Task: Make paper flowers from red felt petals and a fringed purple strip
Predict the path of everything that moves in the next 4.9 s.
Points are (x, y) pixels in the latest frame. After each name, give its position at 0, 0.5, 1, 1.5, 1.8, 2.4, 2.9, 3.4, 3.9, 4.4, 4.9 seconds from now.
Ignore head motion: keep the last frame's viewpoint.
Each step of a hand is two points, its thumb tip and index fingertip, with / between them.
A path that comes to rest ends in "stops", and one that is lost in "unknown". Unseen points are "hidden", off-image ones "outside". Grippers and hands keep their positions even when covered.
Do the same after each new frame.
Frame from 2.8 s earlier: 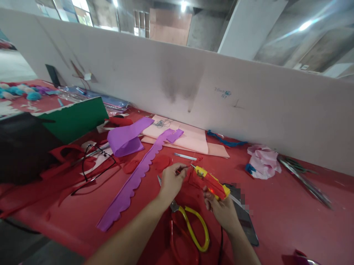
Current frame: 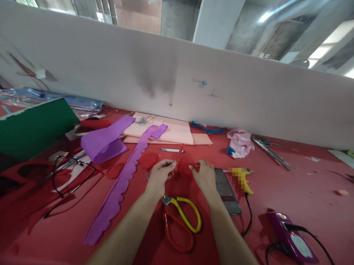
red felt flower on a wire stem: (180, 153) (184, 155) (184, 156) (178, 151) (179, 152) (186, 156) (185, 155) (184, 154) (186, 155) stops
red felt petal: (187, 165) (190, 167) (194, 162) (188, 165) (188, 163) (195, 161) (193, 161) (191, 163) (194, 164) stops
left hand: (179, 164)/(175, 166) (182, 166)/(178, 169) (182, 167)/(178, 168) (177, 164)/(173, 164) (178, 163)/(174, 164) (184, 168)/(179, 168) (182, 167)/(178, 163) (182, 165)/(178, 163) (184, 166)/(181, 163) stops
right hand: (193, 167)/(195, 167) (193, 167)/(194, 167) (198, 161)/(197, 161) (192, 165)/(193, 163) (194, 166)/(194, 160) (197, 161)/(198, 161) (195, 162)/(198, 162) (195, 163)/(199, 162) (191, 164)/(193, 165) stops

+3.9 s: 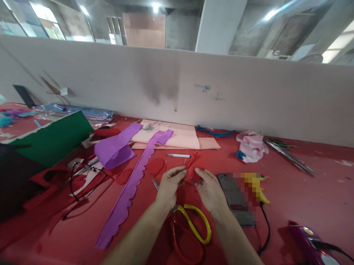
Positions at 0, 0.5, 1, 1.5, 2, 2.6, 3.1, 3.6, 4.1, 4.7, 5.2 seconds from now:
red felt flower on a wire stem: (191, 160) (192, 161) (192, 161) (193, 162) (195, 161) (202, 163) (199, 163) (187, 170) (184, 168) stops
red felt petal: (196, 170) (198, 169) (197, 170) (197, 170) (200, 169) (211, 167) (207, 166) (196, 171) (196, 172) (196, 170) hidden
left hand: (190, 171)/(186, 169) (190, 171)/(187, 166) (189, 171)/(186, 168) (184, 172)/(188, 167) (185, 177)/(190, 166) (191, 185)/(198, 174) (191, 175)/(193, 170) (187, 171)/(187, 170) (186, 168)/(183, 169) stops
right hand: (196, 170)/(199, 170) (196, 170)/(197, 170) (195, 171)/(196, 170) (194, 171)/(197, 171) (193, 171)/(194, 169) (197, 171)/(200, 172) (199, 169)/(204, 170) (191, 180)/(193, 175) (187, 178)/(188, 167) (187, 175)/(187, 171) unknown

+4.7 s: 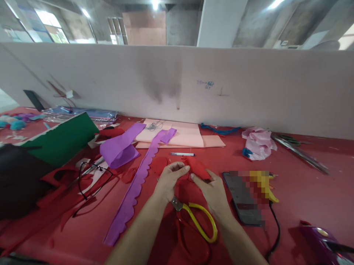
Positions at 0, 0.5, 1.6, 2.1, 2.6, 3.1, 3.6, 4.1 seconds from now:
left hand: (191, 168)/(186, 168) (190, 167)/(185, 168) (188, 167)/(186, 170) (184, 169)/(184, 170) (183, 169)/(182, 169) (182, 165)/(182, 166) (178, 160)/(179, 164) (193, 174)/(189, 172)

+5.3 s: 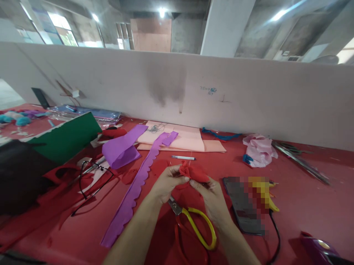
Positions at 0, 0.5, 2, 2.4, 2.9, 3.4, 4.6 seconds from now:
right hand: (191, 181)/(191, 170) (190, 180)/(190, 169) (190, 180)/(189, 172) (190, 180)/(191, 170) (192, 182)/(194, 174) (191, 184)/(194, 178) (193, 178)/(193, 169)

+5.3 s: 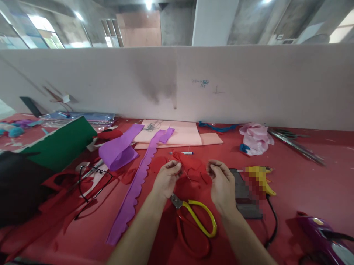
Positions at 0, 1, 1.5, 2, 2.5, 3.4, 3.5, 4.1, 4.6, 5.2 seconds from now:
yellow and red hot glue gun: (260, 175) (259, 174) (288, 174) (306, 193) (348, 237) (227, 206) (225, 205) (222, 203) (225, 206) (222, 205)
red felt flower on a wire stem: (187, 161) (191, 167) (206, 190) (197, 208) (211, 207) (198, 195) (197, 195) (196, 193) stops
red felt petal: (192, 163) (194, 169) (208, 194) hidden hidden hidden hidden hidden hidden hidden
left hand: (183, 165)/(177, 165) (186, 170)/(181, 167) (205, 190)/(201, 185) (198, 205)/(195, 203) (204, 200)/(204, 199) (189, 191)/(192, 186) stops
right hand: (211, 165)/(211, 163) (259, 185)/(260, 182) (274, 179)/(281, 172) unknown

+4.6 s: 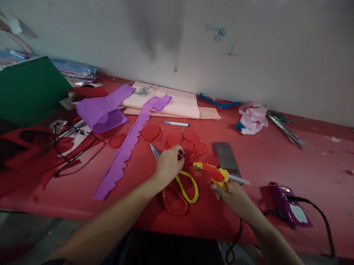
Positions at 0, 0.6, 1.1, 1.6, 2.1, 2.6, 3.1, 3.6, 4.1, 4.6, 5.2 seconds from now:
yellow and red hot glue gun: (215, 174) (213, 172) (215, 177) (231, 184) (209, 173) (234, 195) (255, 151) (262, 155) stops
red felt flower on a wire stem: (189, 162) (189, 161) (189, 161) (190, 162) (188, 160) (190, 154) (186, 139) (193, 127) stops
left hand: (180, 159)/(183, 156) (181, 159)/(183, 156) (180, 159)/(183, 156) (180, 159)/(184, 156) (179, 158)/(183, 156) (180, 155)/(183, 153) (176, 142)/(172, 138) (186, 134)/(180, 131) (184, 134)/(178, 131) (185, 139)/(177, 137) (191, 139)/(185, 138)
right hand: (209, 183)/(217, 194) (208, 183)/(218, 194) (209, 186)/(222, 199) (225, 195)/(226, 201) (206, 183)/(215, 198) (230, 205)/(230, 214) (253, 151)/(253, 151) (219, 134)/(209, 134) (189, 140)/(191, 136) (185, 140)/(187, 137) (190, 139)/(191, 141)

